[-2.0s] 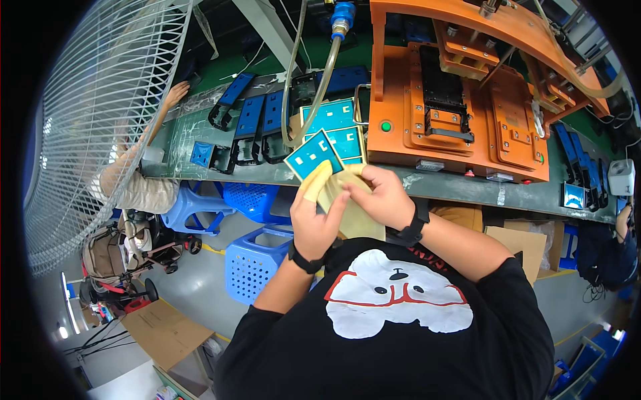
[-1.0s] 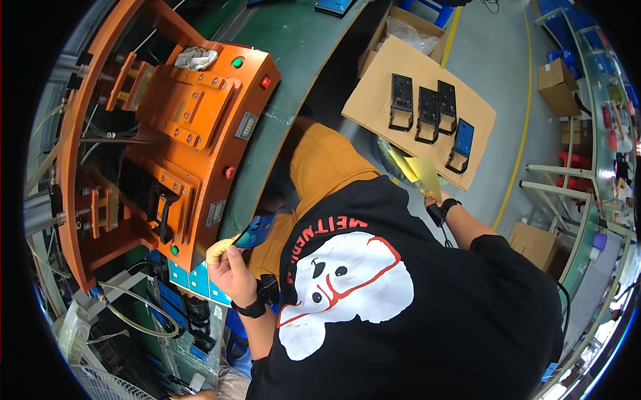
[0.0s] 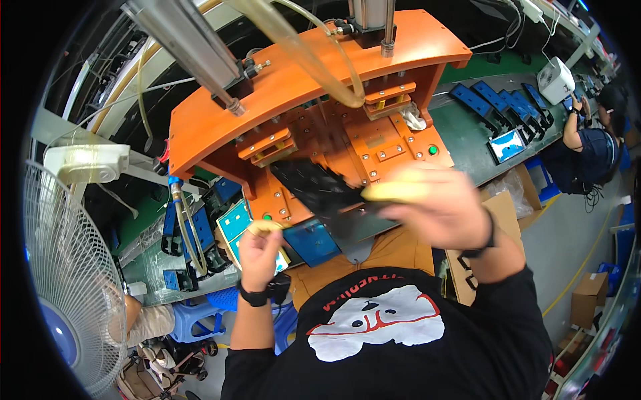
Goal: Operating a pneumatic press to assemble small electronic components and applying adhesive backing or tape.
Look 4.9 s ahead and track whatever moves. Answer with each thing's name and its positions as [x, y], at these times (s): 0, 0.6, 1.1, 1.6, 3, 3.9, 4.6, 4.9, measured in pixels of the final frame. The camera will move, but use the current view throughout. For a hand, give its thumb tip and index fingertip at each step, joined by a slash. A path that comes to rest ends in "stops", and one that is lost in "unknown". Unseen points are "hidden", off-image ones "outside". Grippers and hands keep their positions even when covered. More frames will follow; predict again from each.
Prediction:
blue adhesive film: [311, 242] [290, 189] [286, 175] [278, 155] hidden hidden hidden hidden
blue adhesive film: [266, 264] [266, 264] [266, 264] [266, 264] [266, 264] [266, 264] [206, 280] [293, 297]
black plastic phone housing: [325, 192] [440, 96] hidden hidden hidden hidden hidden hidden
black plastic phone housing: hidden hidden hidden [428, 91] [303, 173] [307, 173] [307, 173] [300, 170]
left hand: [281, 230]/[281, 226] [260, 167]/[261, 156] [253, 128]/[242, 109] [254, 133]/[251, 116] [310, 219]/[296, 175] [294, 262]/[274, 249] [204, 294]/[206, 291] [270, 291]/[270, 287]
right hand: [398, 213]/[388, 189] [460, 104]/[452, 101] [414, 75]/[407, 80] [437, 78]/[434, 88] [366, 249]/[359, 240] [313, 268]/[309, 262] [305, 268]/[286, 256] [319, 203]/[313, 195]

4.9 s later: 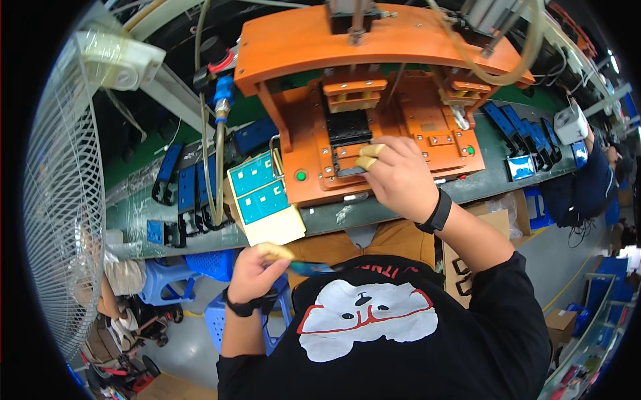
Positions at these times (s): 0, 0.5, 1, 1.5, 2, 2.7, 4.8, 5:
blue adhesive film: [311, 268] [336, 152] [306, 124] [307, 148] [316, 133] [337, 121] hidden hidden
black plastic phone housing: [350, 133] [524, 165] [458, 96] hidden hidden hidden hidden hidden
black plastic phone housing: hidden hidden hidden hidden hidden [507, 187] [350, 143] [350, 143]
left hand: [285, 259]/[286, 255] [329, 117]/[328, 107] [274, 89]/[280, 69] [271, 82]/[274, 61] [288, 86]/[290, 66] [329, 97]/[328, 77] [283, 209]/[273, 190] [294, 205]/[277, 188]
right hand: [372, 168]/[371, 158] [552, 210]/[545, 202] [469, 98]/[462, 99] [462, 64]/[474, 65] [470, 69]/[468, 73] [516, 233]/[494, 210] [342, 250]/[332, 236] [319, 256]/[303, 241]

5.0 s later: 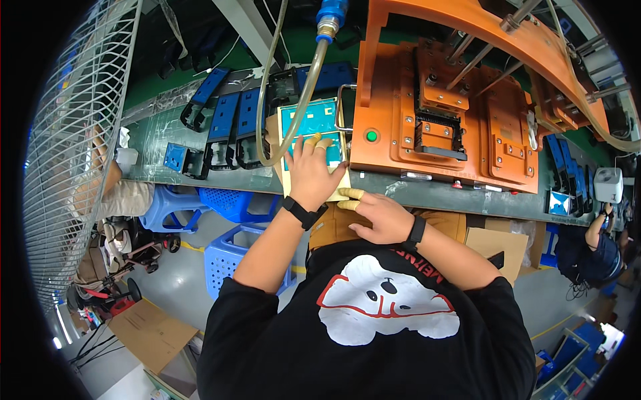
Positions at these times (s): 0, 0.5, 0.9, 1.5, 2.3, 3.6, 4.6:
blue adhesive film: [312, 150] [258, 139] [292, 243] [409, 116] [437, 97] [443, 102] hidden
black plastic phone housing: [440, 122] [440, 122] [440, 122] [564, 187] hidden hidden hidden
black plastic phone housing: hidden hidden hidden hidden hidden [485, 175] [446, 121]
left hand: [342, 163]/[329, 140] [232, 144]/[232, 142] [275, 233]/[279, 232] [406, 78]/[404, 65] [429, 81]/[431, 71] [436, 232]/[472, 199] [366, 170]/[365, 127]
right hand: [357, 226]/[344, 205] [355, 228]/[347, 201] [460, 162]/[470, 141] [574, 237]/[572, 230] [532, 80]/[551, 88] [489, 229]/[449, 196] [441, 213]/[433, 200]

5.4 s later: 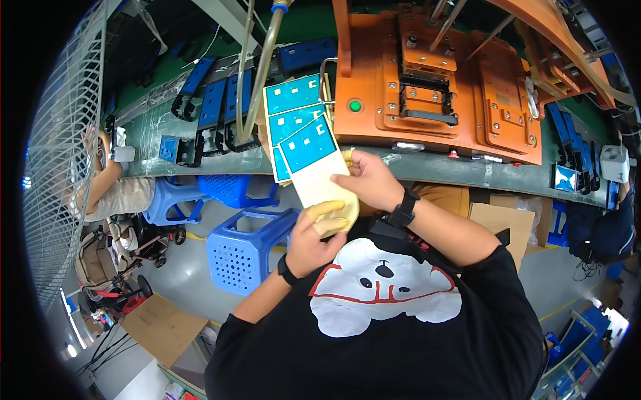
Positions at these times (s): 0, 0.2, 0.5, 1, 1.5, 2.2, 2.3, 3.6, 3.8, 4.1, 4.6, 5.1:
yellow backing sheet: [320, 175] [326, 197] [349, 198] [446, 285] [444, 270] hidden hidden hidden hidden hidden hidden hidden
blue adhesive film: [307, 144] [296, 160] [304, 165] [411, 197] [418, 189] [368, 135] [373, 130] [431, 54] [432, 61] stops
black plastic phone housing: [428, 92] [428, 92] [428, 92] [428, 92] [428, 92] [471, 98] [485, 117] hidden hidden hidden hidden hidden
bunch of blue-faced phone housings: [557, 130] [557, 130] [557, 130] [557, 130] [557, 130] [557, 130] [557, 130] [557, 130] [557, 130] [556, 126] [554, 101] [541, 67]
left hand: [344, 230]/[344, 220] [329, 207]/[311, 178] [292, 177]/[296, 163] [376, 170]/[384, 168] [388, 170]/[393, 162] [337, 130]/[345, 110] [338, 118]/[347, 96] [401, 55]/[406, 41] [380, 54]/[385, 34] [342, 88]/[351, 74] [322, 95]/[325, 78] [300, 97]/[306, 82]
right hand: [333, 177]/[327, 164] [331, 190]/[325, 179] [361, 196]/[355, 181] [440, 287]/[435, 296] [449, 284]/[444, 283] [493, 155]/[494, 135] [520, 178]/[523, 156] [550, 114]/[547, 115] [567, 143]/[575, 142] [569, 149]/[572, 149] [568, 121]/[571, 121] [524, 51]/[529, 56]

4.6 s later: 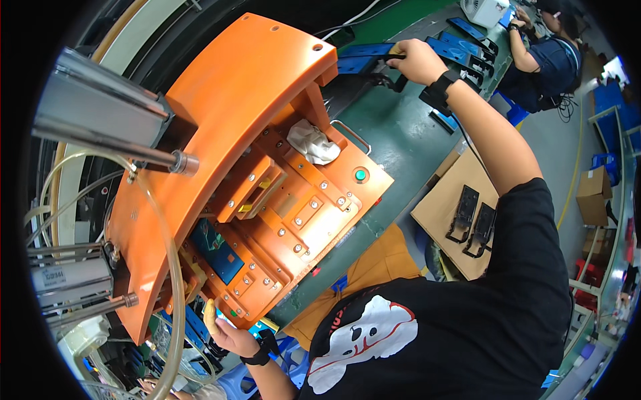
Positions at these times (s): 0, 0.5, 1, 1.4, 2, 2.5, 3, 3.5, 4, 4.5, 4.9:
black plastic phone housing: hidden hidden hidden [330, 46] [421, 230] [292, 306] [232, 279] stops
bunch of blue-faced phone housings: [366, 60] [330, 43] [298, 76] hidden hidden hidden hidden hidden hidden hidden hidden
left hand: [218, 317]/[210, 304] [212, 329]/[207, 311] [214, 332]/[210, 314] [212, 318]/[208, 300] [262, 334]/[247, 321] [328, 343]/[304, 329] [254, 301]/[227, 273] [262, 322]/[231, 310] [269, 328]/[248, 324] [282, 320]/[256, 317] [283, 322]/[261, 318]
right hand: [391, 62]/[395, 55] [298, 60]/[309, 54] [307, 48]/[322, 35] [330, 36]/[341, 31] [460, 291]/[423, 250] [357, 327]/[305, 314] [340, 297]/[322, 296] [365, 307]/[351, 295] [325, 320]/[316, 310] [300, 333]/[293, 324] [293, 333]/[284, 327]

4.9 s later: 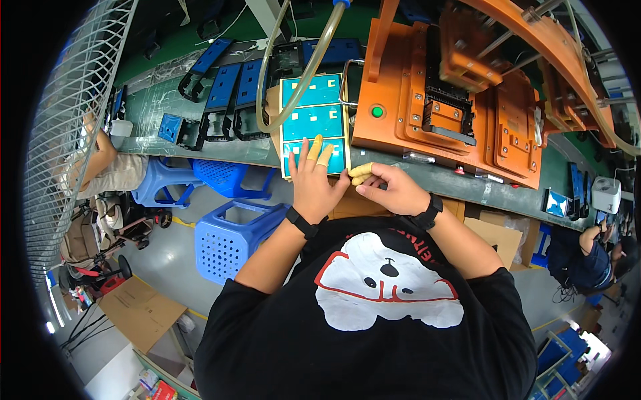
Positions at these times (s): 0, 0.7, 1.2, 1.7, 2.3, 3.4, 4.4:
blue adhesive film: [314, 156] [295, 146] [284, 200] [422, 117] [412, 73] [427, 72] [434, 77]
black plastic phone housing: [449, 105] [449, 105] [449, 105] [561, 206] hidden hidden hidden
blue-faced phone housing: [575, 187] [575, 187] [575, 187] [575, 187] [575, 187] [575, 187] [555, 119]
left hand: [343, 172]/[331, 148] [276, 141]/[279, 139] [253, 180]/[256, 179] [419, 72]/[418, 70] [391, 26]/[395, 11] [418, 65]/[426, 41] [397, 69]/[393, 46]
right hand: [359, 191]/[352, 178] [347, 195]/[341, 174] [449, 154]/[458, 136] [584, 239]/[583, 229] [542, 116]/[535, 115] [535, 200]/[538, 198] [559, 134]/[560, 133]

